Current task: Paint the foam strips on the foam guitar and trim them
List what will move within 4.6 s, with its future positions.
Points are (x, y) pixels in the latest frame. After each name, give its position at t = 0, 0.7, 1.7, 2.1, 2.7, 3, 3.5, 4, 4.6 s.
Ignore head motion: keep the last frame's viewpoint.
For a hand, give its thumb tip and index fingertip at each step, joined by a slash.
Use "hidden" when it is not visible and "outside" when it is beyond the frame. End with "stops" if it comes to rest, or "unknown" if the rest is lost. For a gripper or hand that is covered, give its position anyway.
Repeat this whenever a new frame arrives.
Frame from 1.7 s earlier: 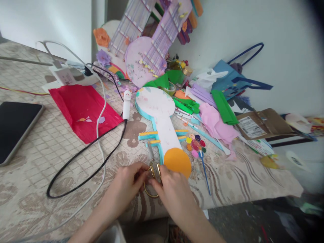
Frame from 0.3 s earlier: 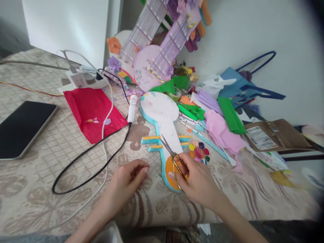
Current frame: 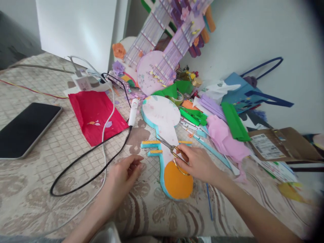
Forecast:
gold-handled scissors: (174, 150) (179, 139) (214, 150) (214, 149) (214, 149) (218, 150) (226, 156) (222, 165) (209, 177)
white hot glue gun: (134, 109) (134, 109) (135, 109) (127, 111) (119, 108) stops
left hand: (142, 165)/(143, 161) (140, 155)/(139, 151) (138, 120)/(132, 118) (130, 123)/(127, 123) (121, 120)/(116, 115) (117, 117)/(109, 110) (156, 124)/(177, 124) (159, 128)/(181, 133) (179, 134)/(192, 131)
right hand: (176, 158)/(178, 156) (178, 145)/(183, 150) (214, 152)/(209, 156) (213, 150)/(209, 155) (215, 152)/(210, 157) (221, 153)/(216, 157) (228, 158)/(223, 163) (216, 172)/(219, 172) (208, 186)/(209, 186)

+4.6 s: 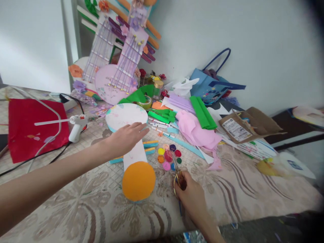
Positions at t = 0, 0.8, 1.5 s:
gold-handled scissors: (178, 173) (170, 167) (144, 165)
right hand: (177, 182)/(178, 182) (170, 182)/(167, 175) (181, 172)/(181, 176)

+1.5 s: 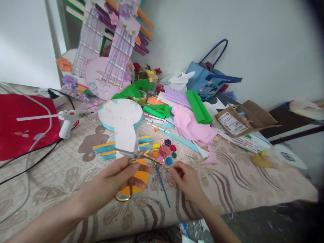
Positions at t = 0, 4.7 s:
cluster of colorful paint pots: (165, 152) (214, 155)
blue paintbrush: (162, 185) (240, 162)
right hand: (174, 166)/(175, 170) (227, 159)/(225, 159)

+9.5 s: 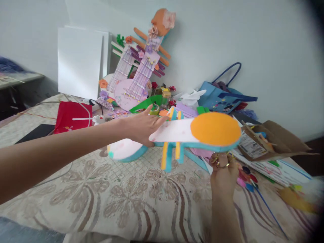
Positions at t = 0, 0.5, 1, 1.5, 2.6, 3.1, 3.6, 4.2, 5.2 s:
gold-handled scissors: (219, 159) (211, 151) (180, 161) (170, 165) (171, 165) (172, 164) (171, 166) stops
white foam guitar with orange head: (158, 133) (125, 158) (121, 164) (124, 163) stops
left hand: (156, 145)/(170, 121) (143, 160)/(135, 134) (140, 166)/(129, 141) unknown
right hand: (221, 153)/(217, 152) (207, 155)/(204, 152) (174, 164)/(176, 163) (168, 174)/(172, 171) (169, 172)/(173, 170) (169, 172)/(176, 170) (170, 173)/(175, 173) (170, 173)/(174, 171) (168, 173)/(173, 170)

